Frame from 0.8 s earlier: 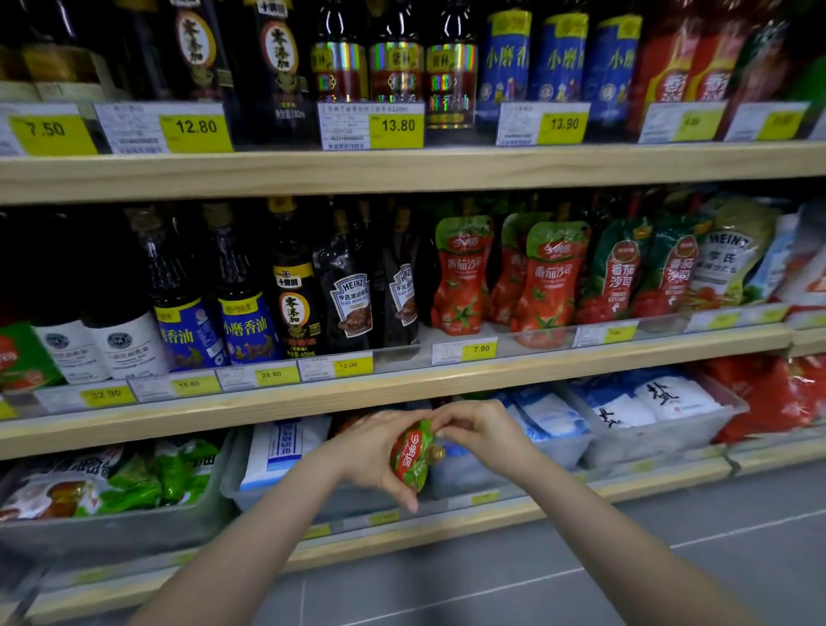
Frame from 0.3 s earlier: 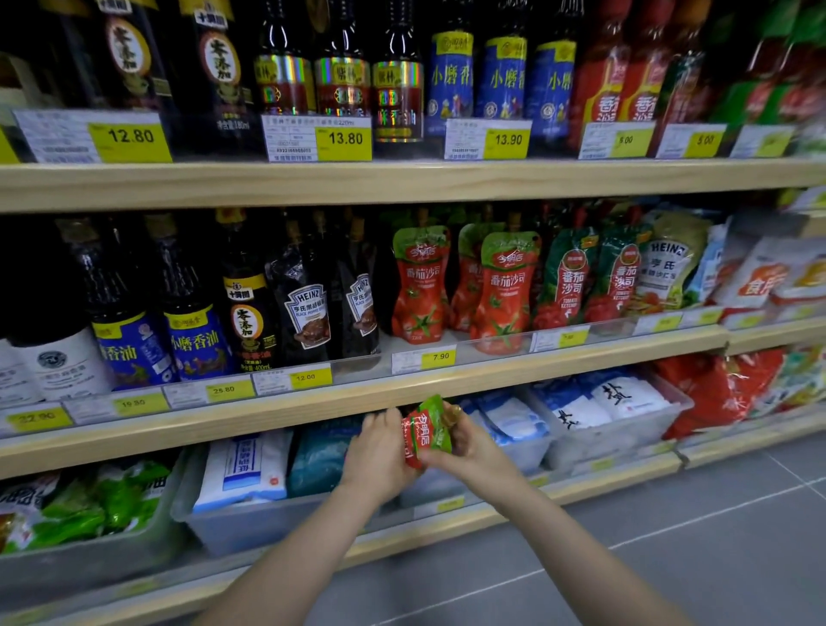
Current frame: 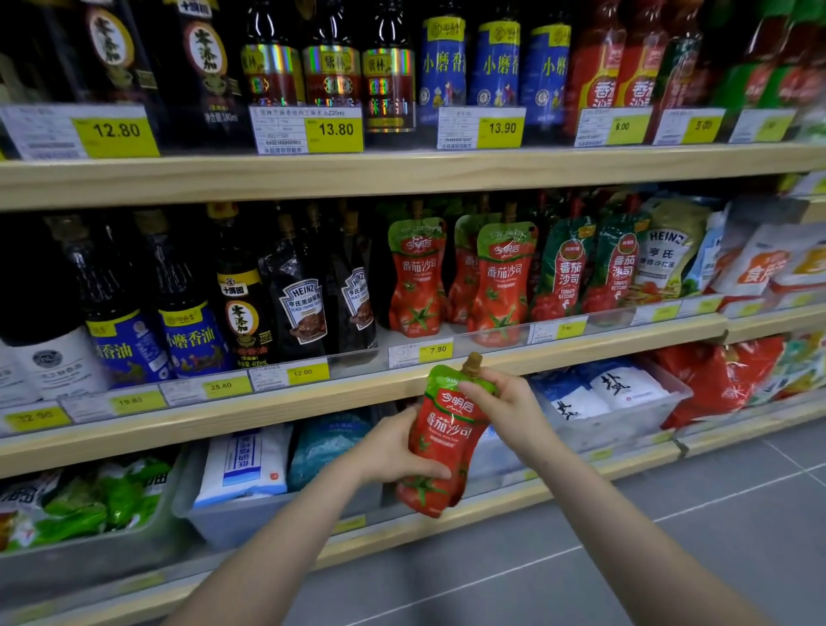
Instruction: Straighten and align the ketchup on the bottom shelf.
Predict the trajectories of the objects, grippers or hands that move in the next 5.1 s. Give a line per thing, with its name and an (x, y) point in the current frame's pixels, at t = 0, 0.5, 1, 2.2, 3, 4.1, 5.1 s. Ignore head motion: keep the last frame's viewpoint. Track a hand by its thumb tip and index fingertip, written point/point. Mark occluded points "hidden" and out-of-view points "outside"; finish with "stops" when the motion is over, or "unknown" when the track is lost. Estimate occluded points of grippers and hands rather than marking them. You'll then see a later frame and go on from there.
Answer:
red ketchup pouch with green top: (445, 439) (465, 429) (488, 287) (433, 282) stops
left hand: (455, 474)/(446, 423) (473, 474)/(466, 439) (445, 349)/(418, 312) (459, 320)/(389, 293) (453, 316)/(401, 302) (590, 289)/(533, 259) (578, 294)/(542, 252)
right hand: (458, 382)/(448, 378) (475, 369)/(473, 366) (466, 319)/(479, 289) (498, 303)/(537, 268) (494, 314)/(502, 297) (608, 282)/(646, 256) (600, 281)/(619, 270)

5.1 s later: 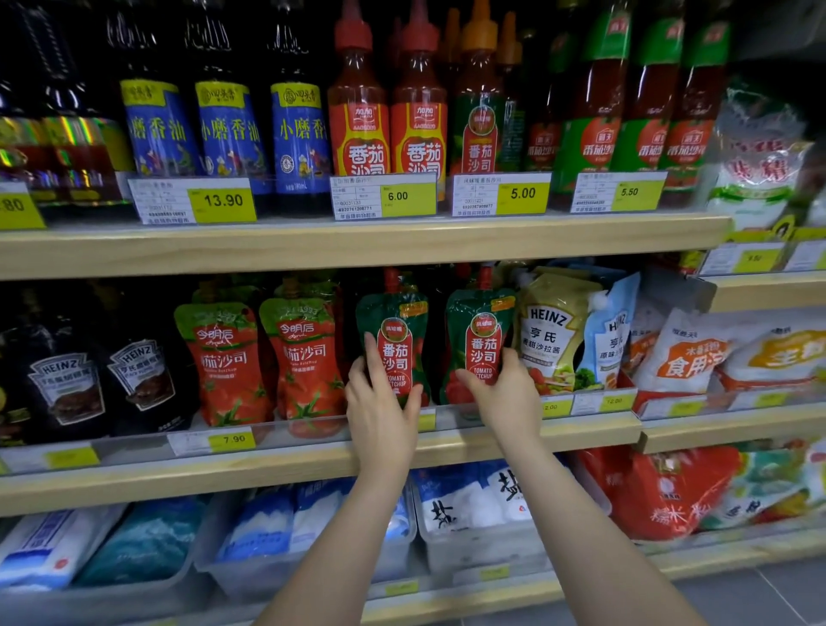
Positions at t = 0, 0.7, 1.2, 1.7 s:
left hand: (421, 383)/(365, 332) (417, 394)/(380, 334) (339, 395)/(288, 378) (268, 407)/(187, 387)
right hand: (456, 368)/(494, 352) (448, 381)/(502, 341) (389, 389)/(425, 358) (312, 412)/(351, 359)

